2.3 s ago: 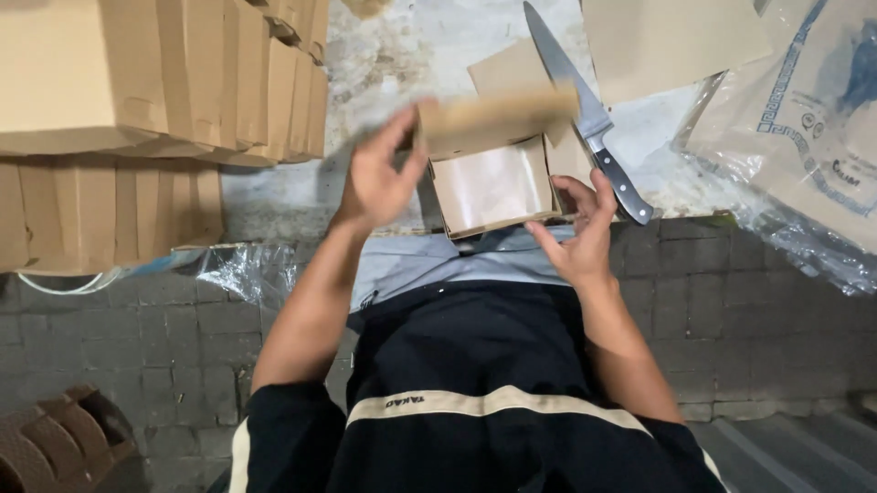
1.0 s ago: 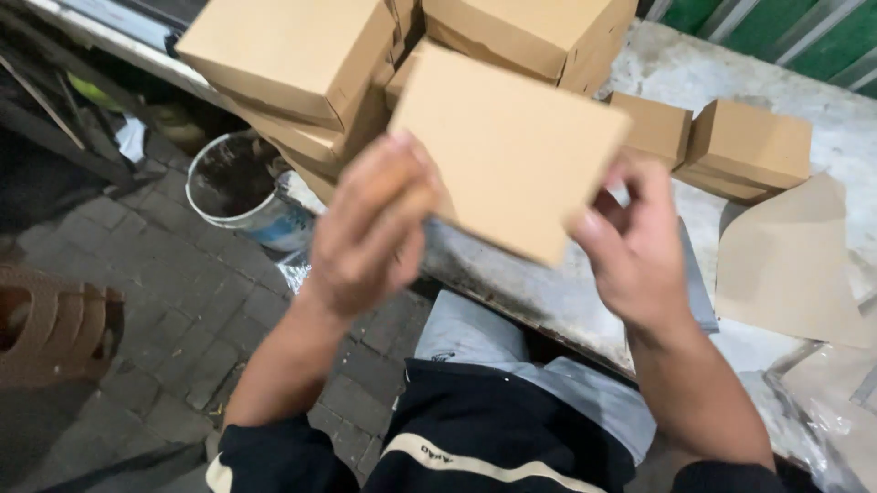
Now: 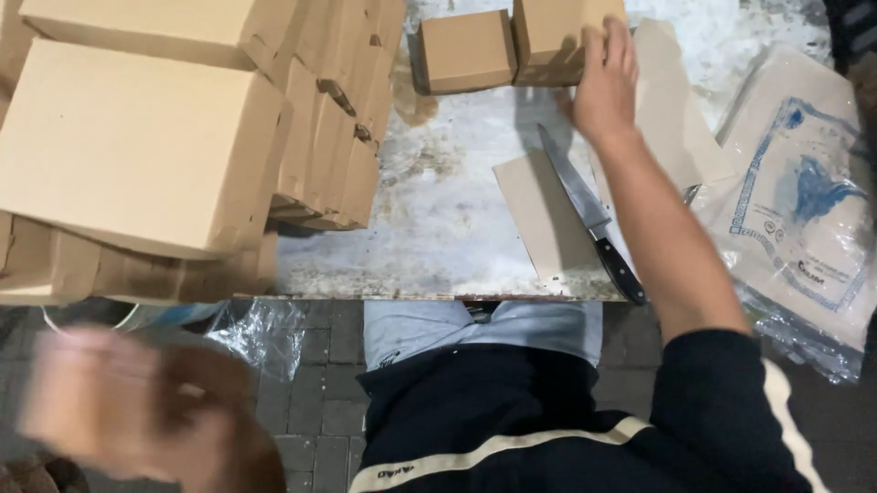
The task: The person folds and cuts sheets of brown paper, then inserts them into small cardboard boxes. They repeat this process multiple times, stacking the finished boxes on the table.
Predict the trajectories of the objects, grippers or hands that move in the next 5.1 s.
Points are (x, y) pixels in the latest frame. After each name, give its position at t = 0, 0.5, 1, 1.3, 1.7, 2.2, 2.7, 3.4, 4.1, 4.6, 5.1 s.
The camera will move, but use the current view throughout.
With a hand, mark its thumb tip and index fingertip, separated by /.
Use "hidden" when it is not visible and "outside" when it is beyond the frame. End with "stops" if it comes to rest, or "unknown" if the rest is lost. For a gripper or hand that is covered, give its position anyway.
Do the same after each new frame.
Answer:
small brown cardboard box: (565, 30) (556, 71) (505, 239) (505, 230) (482, 226) (463, 229) (444, 218) (444, 218) (451, 229) (461, 231) (483, 255)
small brown paper liner: (541, 216) (541, 216) (541, 216) (541, 216) (541, 216) (623, 174) (538, 249) (460, 271) (457, 270) (463, 275) hidden
left hand: (111, 353)/(177, 387) (447, 273)/(447, 250) (485, 277)/(495, 253) (485, 173)/(492, 168) (442, 118)/(453, 153) (412, 195)/(384, 177) (458, 258)/(442, 216) (435, 281)/(409, 248) (449, 330)/(426, 301) (407, 207)/(388, 186) (440, 285)/(463, 279)
right hand: (569, 90)/(589, 31) (571, 106)/(560, 76) (520, 280)/(554, 241) (522, 285)/(550, 253) (555, 278)/(563, 249) (623, 217)/(627, 207) (596, 263)/(600, 227) (522, 262)/(539, 232) (509, 306)/(508, 276) (494, 316)/(520, 283) (516, 303)/(559, 251)

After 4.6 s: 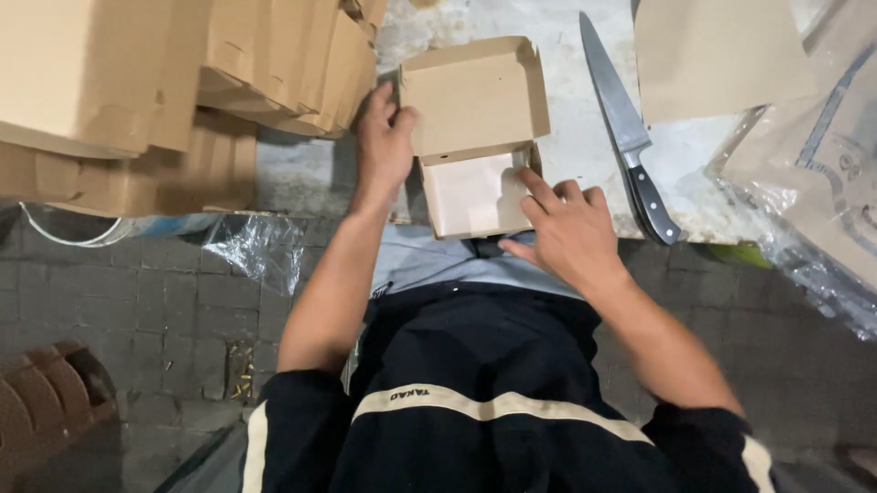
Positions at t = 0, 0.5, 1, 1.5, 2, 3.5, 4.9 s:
small brown cardboard box: (474, 140) (502, 169) (483, 177) (501, 163) hidden hidden hidden
brown paper sheet: (717, 58) (717, 58) (717, 58) (717, 58) hidden outside (557, 136)
left hand: (411, 110)/(390, 83) (445, 206)/(472, 200) (466, 235)/(470, 221) (433, 274)/(424, 272) (432, 307)/(429, 294) outside (484, 222)/(489, 180)
right hand: (503, 244)/(537, 208) (529, 231)/(587, 174) (541, 231)/(557, 185) (599, 136)/(613, 118) unknown

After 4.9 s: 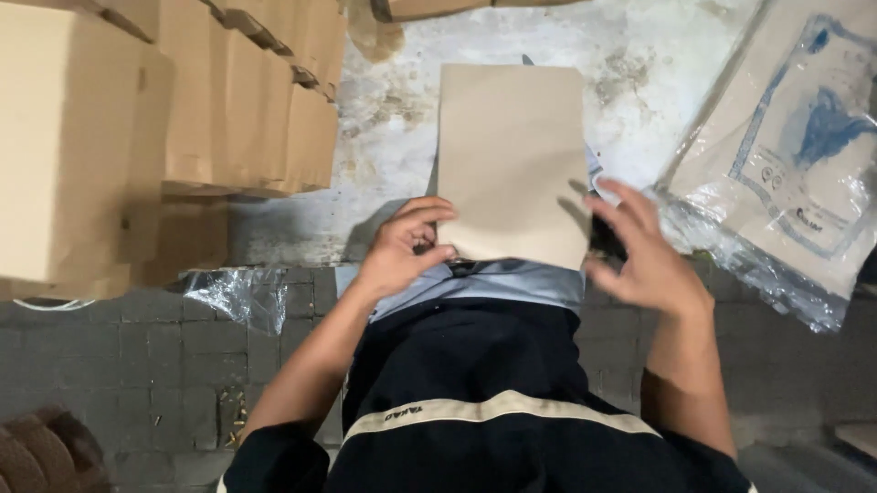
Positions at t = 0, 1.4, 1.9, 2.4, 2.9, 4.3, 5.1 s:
brown paper sheet: (511, 164) (477, 156) (470, 160) (474, 154) (476, 153) (448, 166) (474, 227)
left hand: (452, 251)/(452, 211) (444, 197)/(429, 201) (438, 213)/(422, 215) (460, 235)/(460, 194) (460, 238)/(459, 192) (477, 261)/(447, 202) (430, 299)/(447, 285)
right hand: (587, 266)/(585, 196) (478, 232)/(492, 193) (465, 225)/(491, 195) (464, 225)/(492, 194) (461, 228)/(493, 182) (539, 201)/(572, 163) (529, 261)/(519, 229)

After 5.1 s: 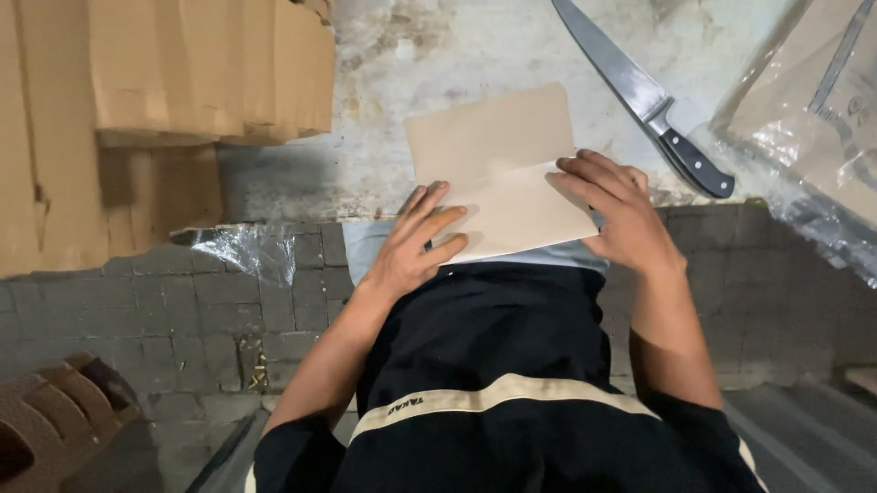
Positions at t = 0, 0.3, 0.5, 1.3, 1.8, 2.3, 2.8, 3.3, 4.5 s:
black-handled kitchen knife: (647, 101) (647, 101) (647, 101) (647, 101) (647, 101) (647, 101) (655, 113) (620, 252) (607, 278)
brown paper sheet: (499, 174) (499, 172) (501, 163) (488, 135) (504, 137) (499, 147) (496, 118) (500, 114) (520, 102)
left hand: (449, 257)/(467, 240) (438, 215)/(448, 205) (423, 201)/(441, 191) (430, 184)/(429, 154) (463, 191)/(466, 165) (442, 206)/(442, 153) (489, 224)/(487, 155) (512, 208)/(520, 151) (529, 134)/(609, 136)
right hand: (560, 213)/(552, 176) (564, 184)/(550, 169) (575, 167)/(553, 160) (553, 152)/(562, 135) (456, 177)/(446, 119) (595, 158)/(605, 89) (657, 139)/(671, 115) (627, 301)/(630, 278) (599, 306)/(596, 286)

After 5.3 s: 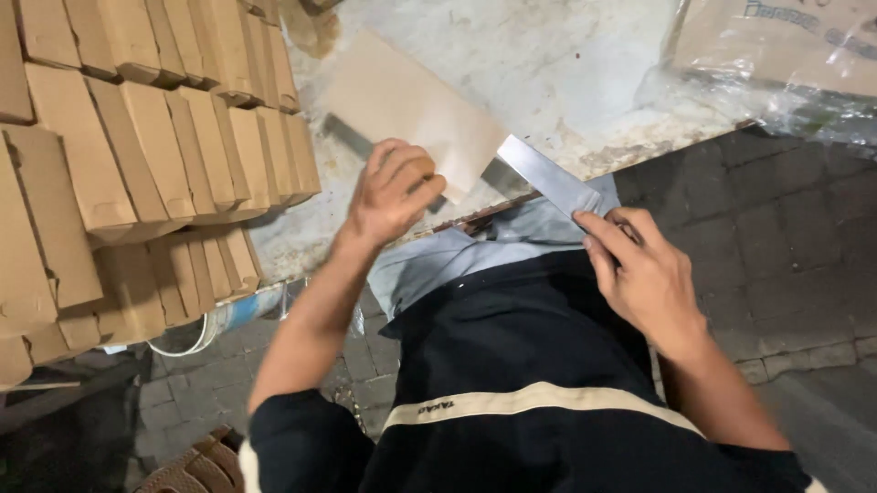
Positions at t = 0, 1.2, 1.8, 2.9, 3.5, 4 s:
black-handled kitchen knife: (578, 200) (521, 204) (525, 188) (594, 245) (590, 270) (559, 207)
brown paper sheet: (411, 116) (440, 125) (440, 120) (453, 136) (461, 138) (510, 181)
left hand: (435, 193)/(440, 185) (500, 157)/(468, 101) (496, 155)/(452, 97) (489, 216)/(491, 188) (496, 213)/(498, 199) (521, 167)/(508, 112)
right hand: (588, 240)/(582, 222) (529, 250)/(534, 237) (535, 239)/(540, 249) (595, 291)/(600, 300) (601, 320)/(592, 301) (553, 254)/(559, 242)

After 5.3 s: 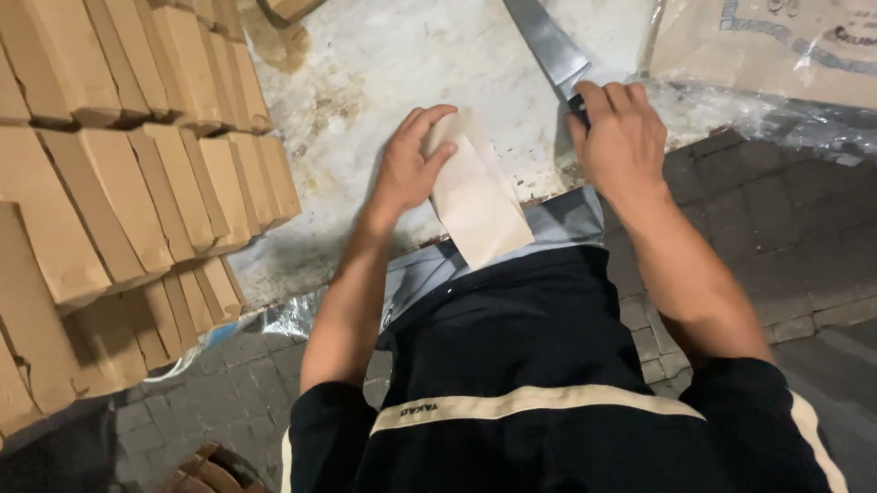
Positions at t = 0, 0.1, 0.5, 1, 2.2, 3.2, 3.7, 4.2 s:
brown paper sheet: (477, 192) (469, 192) (459, 202) (419, 195) (334, 272) stops
narrow brown paper piece: hidden hidden hidden (502, 152) (454, 166) (421, 195) (412, 228) (410, 177)
left hand: (450, 146)/(454, 111) (441, 141)/(438, 118) (398, 166)/(393, 159) (364, 154)/(374, 152) (425, 127)/(400, 155) (382, 163)/(362, 177) (381, 196)/(390, 188) (364, 200)/(364, 186)
right hand: (575, 118)/(581, 86) (573, 122)/(580, 83) (455, 173)/(478, 92) (500, 121)/(507, 70) (522, 134)/(522, 108) (627, 186)/(647, 238) (605, 250)/(599, 221) (439, 121)/(450, 110)

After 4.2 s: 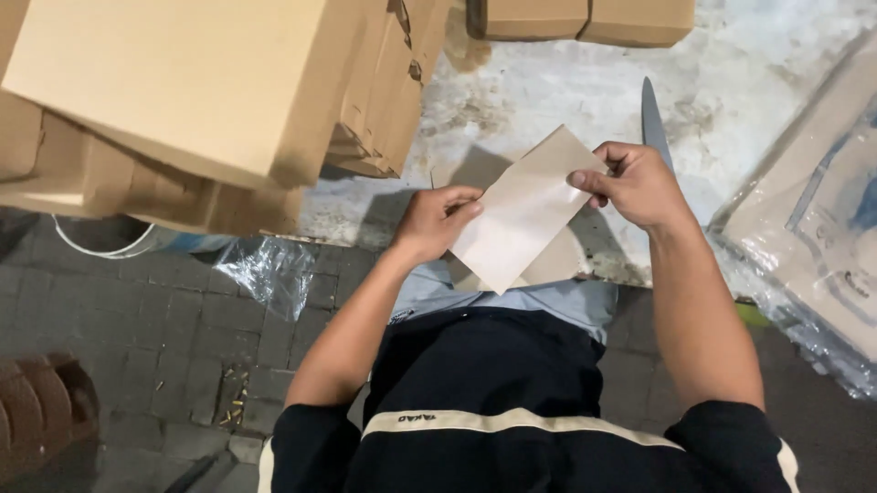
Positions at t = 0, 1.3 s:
small brown cardboard box: (637, 19) (627, 139)
narrow brown paper piece: (528, 208) (544, 242)
left hand: (479, 204)/(481, 194) (590, 198)/(564, 72)
right hand: (572, 181)/(584, 178) (625, 211)/(659, 154)

